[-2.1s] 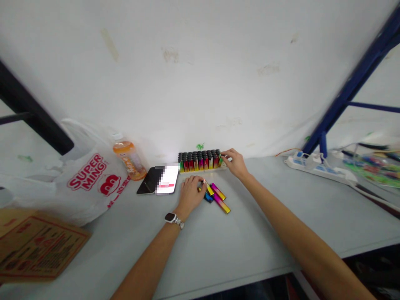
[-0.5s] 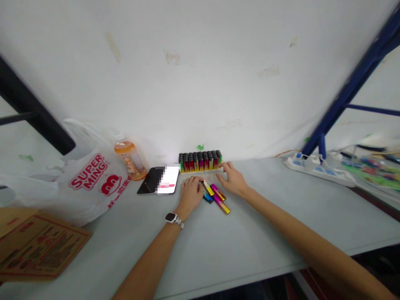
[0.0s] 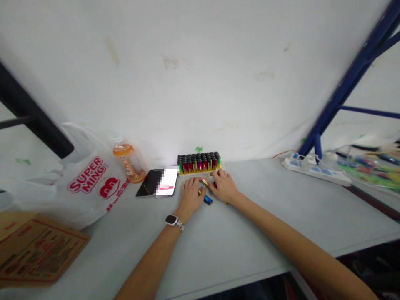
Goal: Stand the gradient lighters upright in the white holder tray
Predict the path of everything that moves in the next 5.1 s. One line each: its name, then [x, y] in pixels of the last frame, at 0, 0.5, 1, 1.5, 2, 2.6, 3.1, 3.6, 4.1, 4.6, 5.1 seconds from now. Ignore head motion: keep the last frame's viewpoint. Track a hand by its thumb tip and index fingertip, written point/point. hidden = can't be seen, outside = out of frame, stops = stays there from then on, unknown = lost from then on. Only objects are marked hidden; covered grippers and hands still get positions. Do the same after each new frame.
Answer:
pale yellow gradient lighter: [206, 184] [207, 179] [222, 171] [218, 173] [223, 182] [225, 178] [225, 177] hidden hidden hidden [231, 169]
pink-yellow gradient lighter: [216, 186] [216, 186] [216, 186] [216, 186] [216, 186] [216, 186] [216, 186] [232, 188] [224, 180] [221, 180] [220, 180]
pink-yellow gradient lighter: [224, 191] [224, 191] [224, 191] [224, 191] [224, 191] [224, 191] [224, 191] [229, 191] [221, 183] stops
blue-yellow gradient lighter: [206, 198] [206, 198] [206, 198] [206, 198] [206, 198] [206, 198] [209, 199] [213, 193] [217, 188] stops
left hand: [202, 187]/[202, 180] [202, 186]/[202, 178] [203, 185]/[200, 178] [204, 186]/[203, 182] [205, 187]/[204, 185] [205, 187]/[204, 184] [220, 196]/[216, 182] [233, 196]/[230, 182] [222, 185]/[220, 180] [222, 185]/[219, 180] [223, 186]/[218, 176]
right hand: [209, 182]/[211, 177] [208, 184]/[212, 181] [221, 166]/[223, 171] [218, 174]/[219, 171] [225, 168]/[219, 177] [223, 175]/[223, 181] [223, 175]/[223, 180] [227, 168]/[227, 176] [225, 172]/[225, 179] [224, 174]/[224, 178] [225, 170]/[226, 172]

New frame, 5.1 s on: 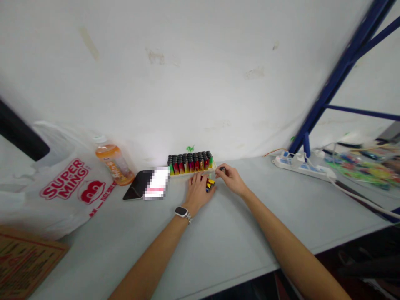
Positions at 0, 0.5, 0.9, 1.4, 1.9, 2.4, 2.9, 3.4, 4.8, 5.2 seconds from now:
pale yellow gradient lighter: [221, 169] [218, 162] [212, 161] [210, 163] [210, 163] [210, 163] [210, 163] hidden hidden hidden
pink-yellow gradient lighter: [211, 181] [206, 180] [206, 180] [206, 180] [206, 180] [205, 174] [195, 178] [194, 185] [195, 188] [196, 188]
pink-yellow gradient lighter: [209, 185] [204, 184] [200, 186] stops
blue-yellow gradient lighter: [208, 189] [202, 190] [197, 189] stops
left hand: [214, 187]/[210, 176] [208, 190]/[203, 180] [206, 190]/[202, 180] [205, 190]/[201, 180] [206, 192]/[195, 175] [204, 189]/[194, 175] [197, 176]/[201, 175] [192, 173]/[199, 192] [193, 179]/[197, 194] [192, 174]/[198, 193]
right hand: [216, 170]/[217, 172] [213, 164]/[211, 163] [212, 165]/[208, 160] [209, 167]/[210, 156] [207, 178]/[207, 171] [203, 180]/[208, 182] [199, 183]/[200, 186] [208, 175]/[204, 184] [206, 175]/[201, 189] [204, 178]/[202, 188]

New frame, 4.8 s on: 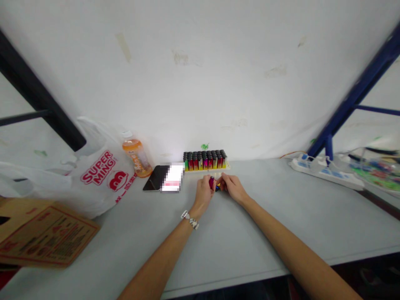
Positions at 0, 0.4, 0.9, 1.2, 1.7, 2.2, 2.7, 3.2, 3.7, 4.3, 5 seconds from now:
pink-yellow gradient lighter: [212, 183] [213, 183] [214, 178] [220, 180] [238, 168] [232, 154] [229, 154] stops
pink-yellow gradient lighter: [218, 184] [218, 184] [218, 184] [218, 184] [218, 184] [218, 184] [218, 184] [218, 184] [237, 179] [230, 170] [235, 179]
blue-yellow gradient lighter: [217, 188] [217, 188] [217, 188] [217, 188] [217, 188] [219, 174] [225, 174] [238, 186] stops
left hand: [210, 175]/[213, 189] [209, 170]/[214, 188] [202, 170]/[215, 188] [215, 172]/[225, 190] [234, 177]/[234, 174] [228, 183]/[228, 180] [235, 182]/[235, 180] [222, 173]/[227, 171] [224, 175]/[226, 171] [228, 171]/[229, 174] [228, 172]/[230, 187]
right hand: [221, 172]/[216, 185] [219, 175]/[217, 184] [214, 181]/[216, 180] [223, 180]/[222, 179] [237, 163]/[240, 162] [230, 151]/[229, 151] [228, 151]/[224, 151] [235, 168]/[232, 162] [231, 182]/[235, 184] [234, 174]/[232, 179] [236, 171]/[231, 185]

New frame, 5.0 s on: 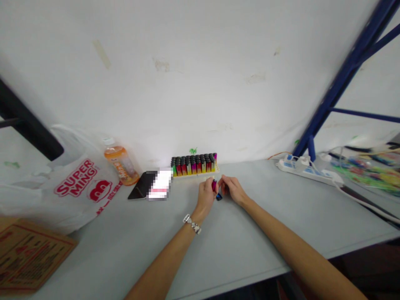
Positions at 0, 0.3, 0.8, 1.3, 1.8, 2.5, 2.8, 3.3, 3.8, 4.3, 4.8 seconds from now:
pink-yellow gradient lighter: [214, 185] [214, 185] [214, 186] [214, 185] [219, 177] [217, 160] stops
blue-yellow gradient lighter: [218, 196] [218, 196] [218, 196] [218, 196] [218, 196] [218, 196] [218, 196] [214, 191] [219, 187] [213, 186] [205, 184]
left hand: [213, 177]/[216, 192] [212, 174]/[216, 192] [212, 178]/[215, 193] [208, 173]/[215, 191] [209, 175]/[216, 178] [215, 188]/[216, 189] [214, 188]/[216, 188] [202, 189]/[206, 182] [210, 196]/[218, 183] [216, 187]/[214, 183] [214, 182]/[215, 185]
right hand: [222, 175]/[218, 189] [221, 175]/[218, 189] [220, 176]/[218, 191] [219, 187]/[216, 180] [221, 175]/[221, 171] [216, 159]/[214, 157] [219, 165]/[215, 154] [212, 186]/[215, 185] [214, 187]/[214, 191] [216, 192]/[214, 192] [223, 188]/[217, 182]

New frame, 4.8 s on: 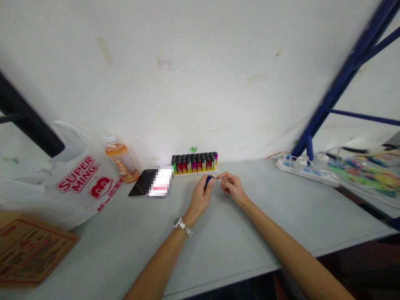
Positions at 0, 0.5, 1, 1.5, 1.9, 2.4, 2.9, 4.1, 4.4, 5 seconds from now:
blue-yellow gradient lighter: [208, 181] [208, 188] [207, 188] [207, 188] [208, 188] [211, 190] [211, 190] [220, 160] [218, 160] hidden
left hand: [214, 180]/[215, 183] [214, 185]/[211, 195] [215, 183]/[211, 194] [214, 183]/[211, 194] [213, 186]/[211, 194] [206, 179]/[213, 199] [204, 177]/[214, 194] [212, 181]/[212, 183] [212, 181]/[212, 183] [216, 183]/[215, 185]
right hand: [223, 186]/[217, 180] [220, 191]/[214, 191] [219, 192]/[215, 192] [219, 192]/[214, 192] [219, 193]/[214, 193] [214, 192]/[209, 182] [209, 192]/[207, 189] [218, 158]/[217, 158] [217, 158]/[214, 157] [209, 169]/[208, 153]

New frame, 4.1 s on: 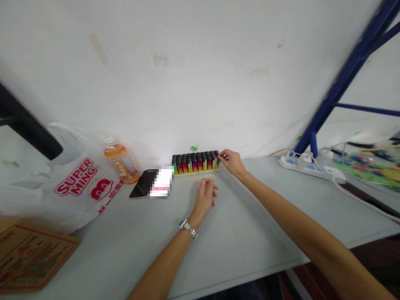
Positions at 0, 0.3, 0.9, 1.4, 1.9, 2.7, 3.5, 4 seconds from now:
left hand: [214, 181]/[214, 183] [214, 181]/[214, 183] [217, 183]/[216, 185] [221, 185]/[219, 186] [219, 184]/[221, 188] [204, 182]/[206, 183] [202, 185]/[203, 188] [202, 185]/[203, 187]
right hand: [219, 157]/[219, 157] [218, 157]/[215, 156] [211, 169]/[209, 152] [202, 171]/[204, 153] [199, 172]/[200, 156] [218, 176]/[224, 162] [218, 173]/[218, 171] [216, 176]/[219, 172]

